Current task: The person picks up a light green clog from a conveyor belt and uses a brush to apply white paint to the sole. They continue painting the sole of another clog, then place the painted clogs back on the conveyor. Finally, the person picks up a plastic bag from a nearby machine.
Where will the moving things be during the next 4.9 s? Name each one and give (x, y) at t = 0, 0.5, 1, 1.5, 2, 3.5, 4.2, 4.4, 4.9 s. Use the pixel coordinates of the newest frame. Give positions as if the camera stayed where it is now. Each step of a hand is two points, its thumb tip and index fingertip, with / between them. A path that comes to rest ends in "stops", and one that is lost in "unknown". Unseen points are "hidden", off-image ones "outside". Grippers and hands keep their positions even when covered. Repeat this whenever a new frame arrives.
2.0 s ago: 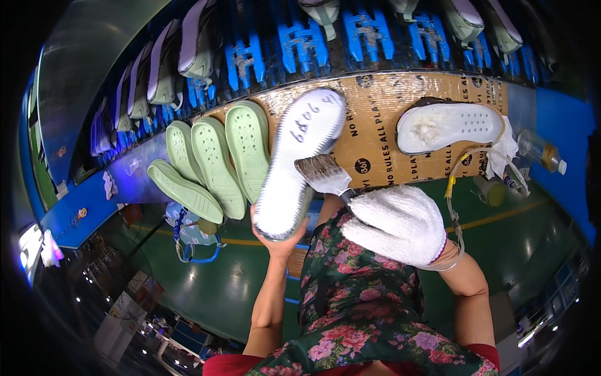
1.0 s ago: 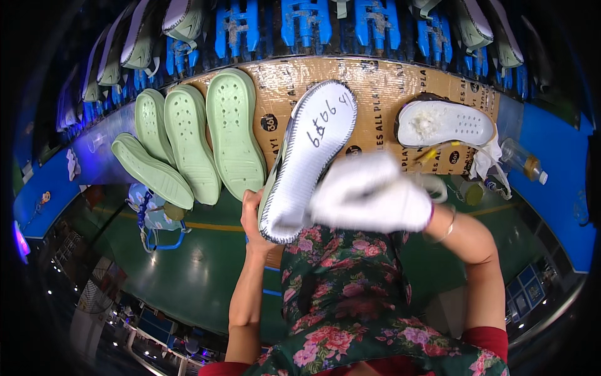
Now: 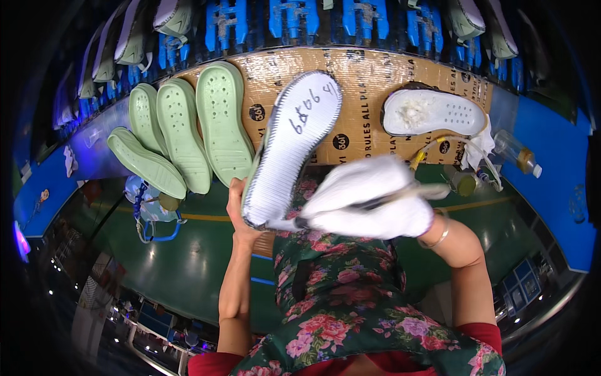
light green shoe with white numbered bottom: (289, 149) (290, 148) (287, 150) (293, 152) (297, 155) (300, 156) stops
hose-fed brush: (296, 224) (362, 80) (362, 120) (337, 97) (324, 150) (347, 195) (321, 204) (330, 169) (320, 216)
white knit glove: (374, 199) (412, 103) (433, 146) (394, 150) (376, 208) (426, 216) (397, 196) (405, 200) (402, 208)
left hand: (277, 200)/(248, 179) (278, 199)/(249, 177) (279, 196)/(250, 179) (289, 209)/(254, 184) (293, 206)/(262, 189) (295, 209)/(264, 187) (301, 211)/(267, 187) stops
right hand: (336, 182)/(334, 170) (377, 106)/(369, 98) (400, 122)/(397, 109) (352, 134)/(348, 111) (346, 200)/(325, 182) (392, 217)/(387, 197) (358, 192)/(348, 181) (361, 197)/(354, 179) (363, 215)/(354, 204)

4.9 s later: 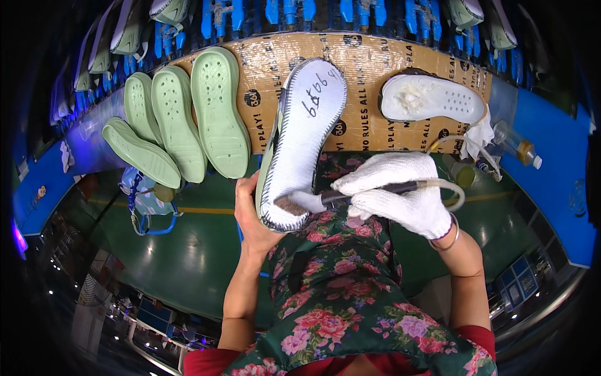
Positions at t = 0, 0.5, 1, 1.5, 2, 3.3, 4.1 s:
light green shoe with white numbered bottom: (299, 144) (289, 145) (293, 141) (289, 139) (298, 142) outside outside
hose-fed brush: (316, 201) (309, 248) (308, 208) (295, 189) (314, 176) (383, 165) (451, 275)
white knit glove: (402, 192) (397, 256) (380, 252) (374, 217) (394, 190) (427, 209) (456, 311)
left hand: (298, 200)/(262, 176) (292, 199)/(255, 176) (295, 199)/(258, 173) (301, 198)/(261, 173) (300, 198)/(261, 174) outside outside
right hand: (361, 199)/(352, 188) (366, 280)/(336, 277) (341, 265)/(324, 257) (344, 202)/(336, 184) (356, 182)/(349, 167) (409, 191)/(411, 176) (446, 299)/(453, 292)

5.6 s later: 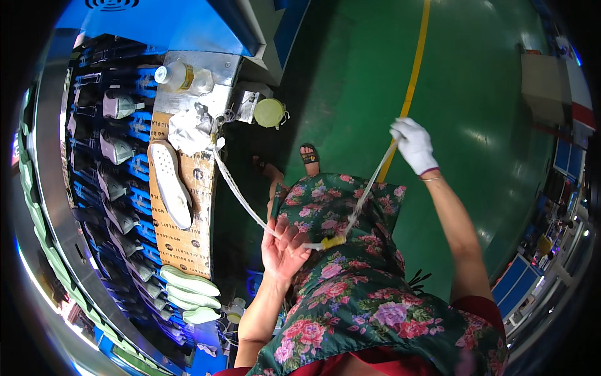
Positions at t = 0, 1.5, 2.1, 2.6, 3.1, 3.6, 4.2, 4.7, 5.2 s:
hose-fed brush: (398, 130) (325, 109) (312, 116) (271, 113) hidden hidden hidden hidden hidden
round green lid: (269, 113) (272, 113) (258, 139) (264, 133) (274, 114) (273, 114) (274, 111) (270, 117) (265, 117)
white knit glove: (414, 145) (366, 152) (359, 160) (308, 128) (321, 141) (330, 150) (327, 148) (326, 160) (359, 166)
left hand: (269, 218)/(276, 232) (272, 127)/(281, 102) (268, 148)/(250, 118) (270, 146)/(256, 114) (281, 130)/(274, 92) (274, 130)/(274, 92) (277, 128)/(275, 90) (265, 132)/(265, 96) (262, 162)/(252, 133)
right hand: (397, 132)/(396, 128) (341, 142)/(340, 127) (331, 156)/(327, 142) (282, 125)/(277, 117) (296, 137)/(295, 117) (309, 140)/(308, 127) (302, 141)/(303, 123) (305, 148)/(305, 135) (355, 141)/(340, 128)

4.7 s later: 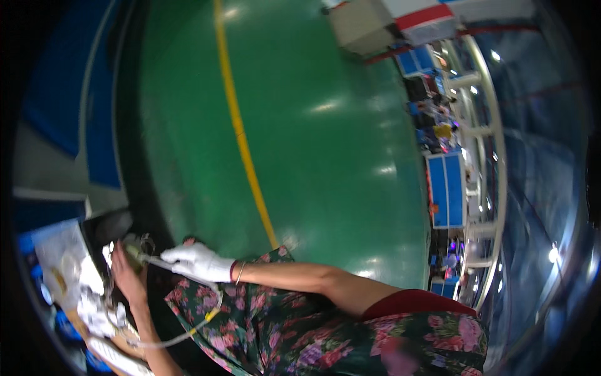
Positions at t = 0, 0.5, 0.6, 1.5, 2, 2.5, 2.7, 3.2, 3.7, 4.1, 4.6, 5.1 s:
white knit glove: (199, 262) (240, 257) (239, 277) (211, 373) (210, 375) (214, 375) outside outside outside outside outside outside
left hand: (140, 268)/(116, 239) (158, 301)/(131, 282) (168, 302)/(141, 284) (160, 328)/(147, 327) (159, 335)/(156, 335) outside/(164, 370) outside outside outside outside outside outside
right hand: (176, 266)/(167, 254) (203, 240)/(185, 234) (199, 256)/(177, 255) outside outside outside outside outside (223, 347)/(210, 344) (88, 340)/(64, 320) unknown

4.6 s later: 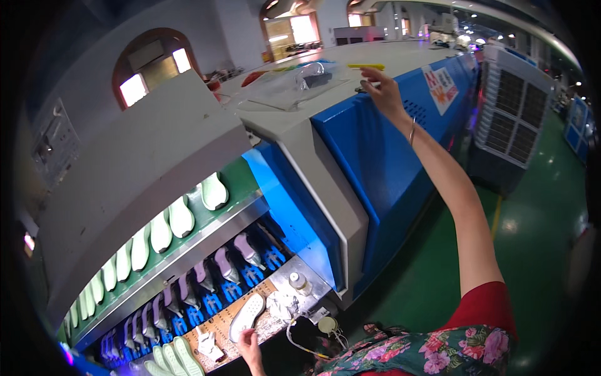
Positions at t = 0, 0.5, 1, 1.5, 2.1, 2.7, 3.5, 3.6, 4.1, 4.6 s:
clear plastic bag with label: (305, 85) (291, 89) (325, 94) (298, 95) (316, 84) (327, 81) (326, 89) (322, 90) (330, 83) (348, 81)
small black device: (316, 80) (316, 80) (308, 114) (272, 106) (272, 93) (296, 87) (276, 101) (274, 102) (306, 101) (312, 101)
left hand: (254, 334)/(252, 332) (293, 327)/(286, 320) (318, 261)/(304, 237) (315, 135)/(303, 109) (356, 111)/(349, 100) (339, 91)/(337, 82) (379, 123)/(388, 120) (375, 123)/(384, 121) (357, 113)/(365, 99) (370, 107)/(381, 84)
right hand: (357, 81)/(359, 69) (330, 70)/(329, 71) (331, 73)/(330, 68) (363, 80)/(366, 81) (362, 80)/(361, 78) (351, 94)/(346, 91) (282, 102)/(274, 87) (281, 108)/(272, 92) (314, 113)/(300, 101) (327, 108)/(316, 96)

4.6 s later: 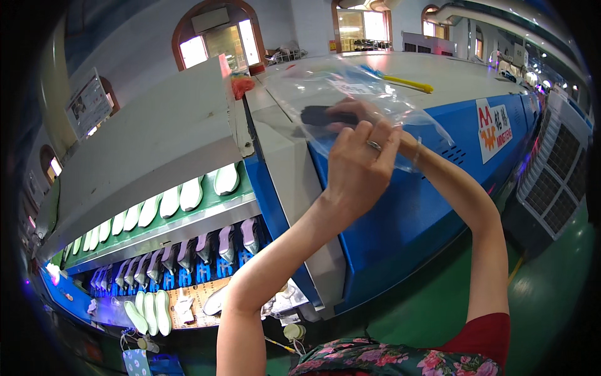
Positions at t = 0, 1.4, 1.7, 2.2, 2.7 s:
clear plastic bag with label: (357, 108) (300, 103) (303, 103) (307, 102) (298, 106)
small black device: (326, 117) (400, 81) (407, 78) (405, 75) (380, 82)
rainbow duster with yellow handle: (361, 75) (361, 75) (356, 75) (355, 73) (340, 81)
left hand: (377, 145)/(397, 121) (291, 149)/(286, 135) stops
right hand: (340, 129)/(331, 112) (401, 91)/(407, 86) (407, 91)/(415, 89) (400, 87)/(406, 86) (387, 96)/(390, 84)

